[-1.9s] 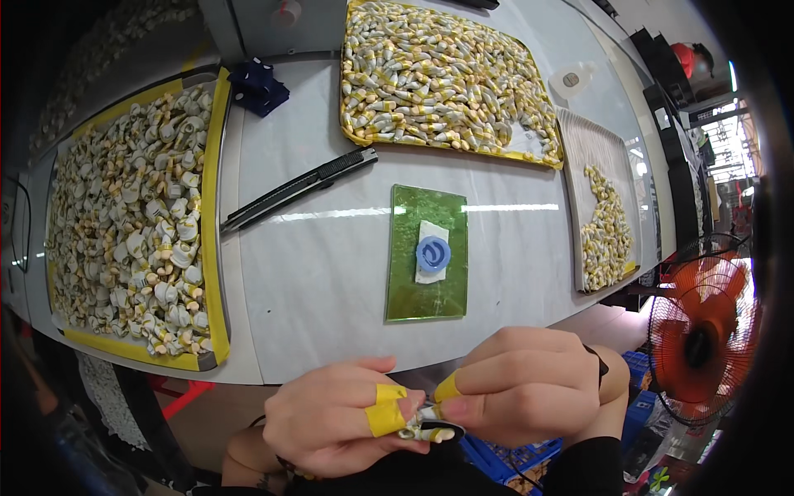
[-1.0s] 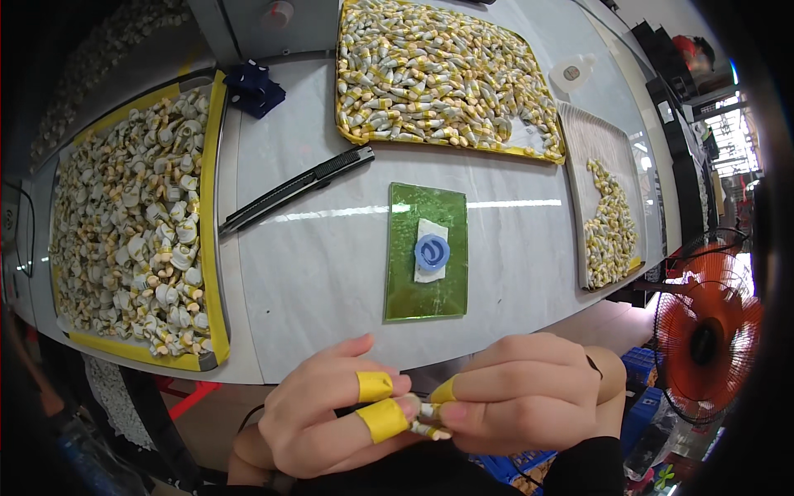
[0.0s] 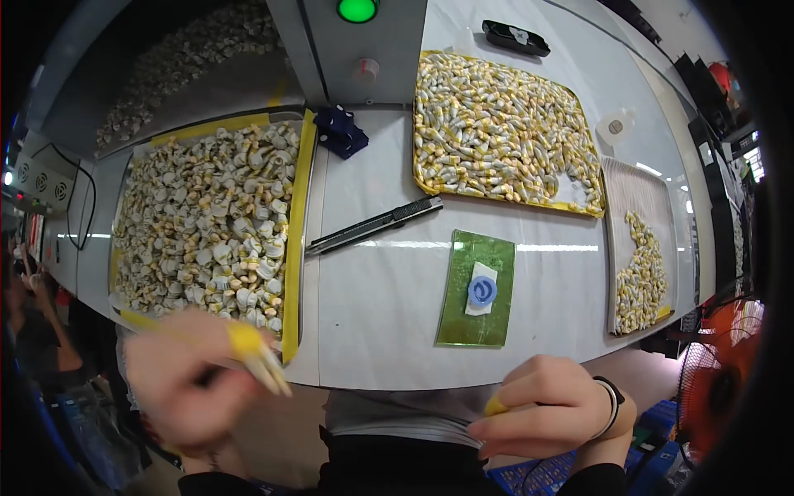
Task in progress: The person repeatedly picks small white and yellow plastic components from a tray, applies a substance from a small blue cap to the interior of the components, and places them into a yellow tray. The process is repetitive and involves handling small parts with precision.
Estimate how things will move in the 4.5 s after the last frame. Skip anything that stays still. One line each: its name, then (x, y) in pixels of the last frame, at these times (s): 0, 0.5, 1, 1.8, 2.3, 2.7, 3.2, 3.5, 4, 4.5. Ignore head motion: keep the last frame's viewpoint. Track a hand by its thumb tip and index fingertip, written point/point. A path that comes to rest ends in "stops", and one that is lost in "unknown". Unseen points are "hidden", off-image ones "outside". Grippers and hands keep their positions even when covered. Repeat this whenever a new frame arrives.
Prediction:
white figurine torso: hidden hidden hidden (412, 419) (408, 407) (434, 409) (445, 421) (446, 421) (443, 389) (440, 386)
long white and yellow figurine arm: hidden hidden (595, 197) hidden hidden (459, 405) (456, 406) (449, 395) (440, 380) (448, 377)
left hand: (285, 379)/(276, 346) (277, 63)/(282, 43) (139, 190)/(156, 175) (389, 438)/(430, 406) (378, 426)/(423, 390) (406, 397)/(447, 400) (432, 391)/(464, 413) (430, 391)/(471, 403) (414, 381)/(452, 372) (411, 376)/(456, 370)
right hand: (477, 445)/(474, 428) (543, 409)/(551, 405) (607, 201)/(603, 195) (522, 311)/(511, 295) (515, 308)/(512, 299) (483, 390)/(477, 396) (475, 405)/(463, 397) (484, 407)/(470, 396) (642, 219)/(638, 203) (607, 242)/(596, 227)

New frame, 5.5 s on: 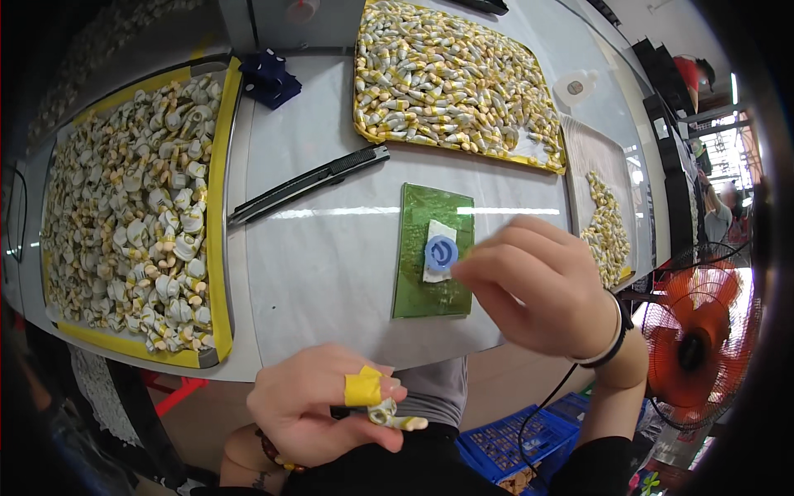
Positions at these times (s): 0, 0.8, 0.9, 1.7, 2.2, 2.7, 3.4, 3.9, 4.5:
white figurine torso: (382, 413) (419, 429) (419, 428) (415, 407) (427, 419) hidden hidden hidden hidden
long white and yellow figurine arm: (409, 423) (443, 436) (444, 436) (420, 423) (442, 437) hidden hidden hidden hidden
short white and yellow figurine arm: hidden (437, 418) (436, 418) (403, 408) (430, 422) hidden hidden hidden hidden
left hand: (406, 462)/(377, 386) (433, 444)/(421, 409) (433, 443)/(421, 410) (412, 428)/(423, 381) (425, 443)/(428, 418) (134, 49)/(138, 20) (136, 23)/(139, 20) outside (372, 465)/(403, 422)
right hand: (483, 288)/(476, 276) (443, 413)/(457, 411) (442, 411)/(458, 410) (458, 411)/(454, 401) (449, 439)/(444, 425) (510, 416)/(528, 384) (572, 216)/(579, 202) (556, 133)/(556, 128) (481, 266)/(477, 259)

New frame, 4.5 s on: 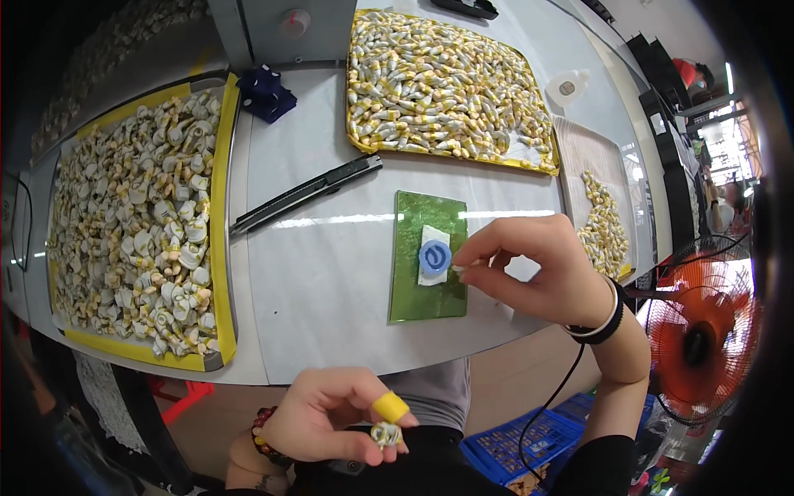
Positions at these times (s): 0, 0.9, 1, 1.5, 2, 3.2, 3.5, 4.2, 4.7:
white figurine torso: (386, 434) (393, 419) (401, 420) (421, 421) (426, 424) (407, 401) (387, 403) (406, 427) (424, 435)
long white and yellow figurine arm: (459, 268) hidden hidden hidden hidden (404, 390) (392, 403) (430, 438) (443, 443)
left hand: (371, 461)/(401, 419) (372, 424)/(403, 407) (375, 420)/(406, 412) (402, 403)/(429, 417) (404, 406)/(434, 408) (377, 400)/(420, 386) (369, 418)/(395, 381) (425, 441)/(410, 405) (433, 441)/(422, 417)
right hand: (474, 268)/(470, 262) (482, 281)/(465, 270) (489, 320)/(468, 312) (447, 388)/(437, 394) (456, 388)/(443, 390) (525, 266)/(515, 253) (470, 265)/(462, 254) (443, 399)/(463, 405) (436, 418)/(461, 417)

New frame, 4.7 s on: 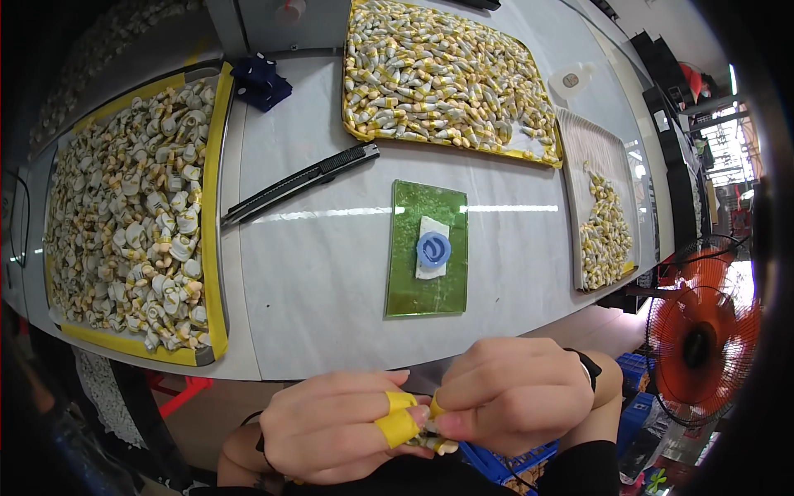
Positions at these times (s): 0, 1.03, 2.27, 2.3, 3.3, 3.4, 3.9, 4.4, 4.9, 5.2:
white figurine torso: hidden hidden hidden hidden (369, 441) (392, 426) (406, 381) (407, 377) (434, 409) (442, 421)
left hand: (430, 442)/(418, 418) (419, 433)/(420, 402) (198, 13)/outside (195, 13)/outside (381, 457)/(388, 432) (403, 441)/(413, 411) (414, 402)/(415, 356) (393, 392)/(412, 340) (416, 412)/(443, 387) (423, 408)/(456, 408)
right hand: (433, 419)/(459, 419) (443, 434)/(432, 419) (555, 372)/(565, 356) (553, 368)/(563, 353) (500, 244)/(492, 233) (485, 268)/(476, 257) (466, 258)/(458, 250) (461, 398)/(457, 381) (480, 386)/(476, 381) (478, 398)/(469, 391)

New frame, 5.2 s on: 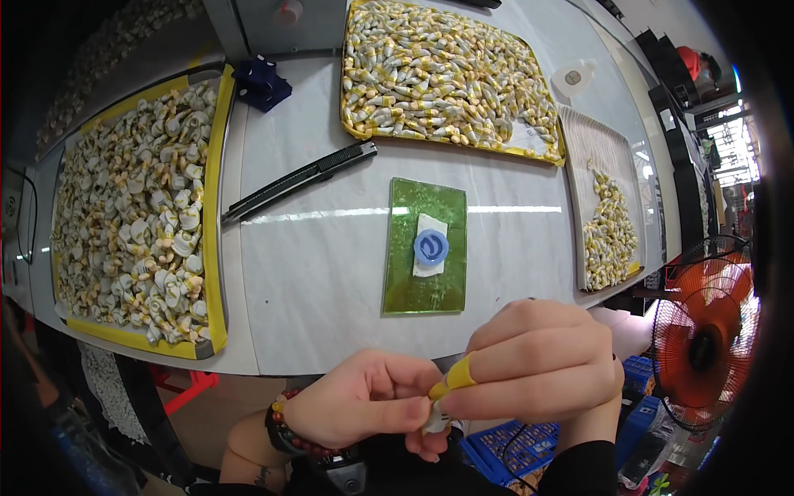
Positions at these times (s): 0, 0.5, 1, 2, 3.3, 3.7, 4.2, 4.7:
white figurine torso: (435, 420) (443, 426) (445, 419) (397, 382) (415, 426) (427, 427) (424, 408) (413, 413)
long white and yellow figurine arm: (442, 408) (452, 422) (461, 434) (416, 396) (438, 440) (447, 437) (440, 424) (425, 428)
short white and yellow figurine arm: hidden hidden hidden (588, 155) (447, 417) (442, 416) (438, 402) (408, 411)
left hand: (415, 406)/(451, 408) (425, 414)/(457, 409) (446, 442)/(447, 390) (396, 406)/(401, 357) (422, 441)/(425, 398) (438, 431)/(433, 402) (441, 406)/(427, 378) (412, 430)/(421, 395)
right hand: (471, 398)/(460, 390) (473, 408)/(467, 393) (494, 429)/(481, 426) (592, 164)/(592, 159) (448, 407)/(470, 414) (444, 407)/(474, 409) (440, 405)/(456, 404) (436, 430)/(429, 413)

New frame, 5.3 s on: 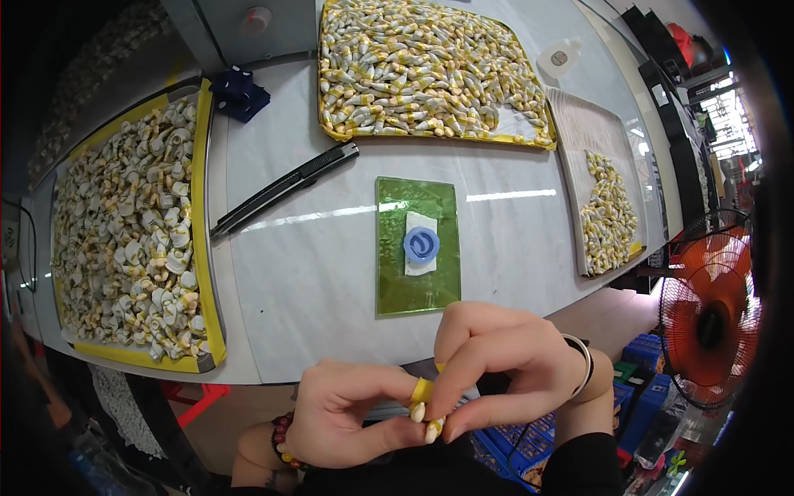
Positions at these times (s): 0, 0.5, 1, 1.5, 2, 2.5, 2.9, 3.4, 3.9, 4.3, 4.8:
white figurine torso: (423, 414) (427, 421) (424, 422) (423, 424) (425, 420) (384, 436) hidden hidden hidden hidden hidden
long white and yellow figurine arm: (434, 430) (444, 436) (438, 438) (439, 442) (436, 434) (394, 449) hidden hidden hidden hidden hidden
short white and yellow figurine arm: (417, 412) (436, 421) (428, 424) (427, 427) (428, 420) (390, 436) hidden hidden hidden hidden hidden
left hand: (424, 430)/(432, 398) (428, 434)/(420, 395) (425, 432)/(423, 406) (425, 437)/(421, 409) (422, 431)/(419, 404) (358, 435)/(350, 409) (106, 108)/(113, 84) (141, 53)/(145, 37) (219, 450)/(240, 431) (264, 466)/(283, 457) (94, 386)/(99, 383)
right hand: (446, 438)/(435, 416) (449, 431)/(446, 417) (441, 427)/(438, 413) (438, 433)/(434, 420) (447, 434)/(441, 416) (453, 455)/(446, 427) (492, 412)/(502, 384) (532, 375)/(541, 363) (549, 123)/(548, 118) (547, 117)/(541, 112) (575, 110)/(570, 106)

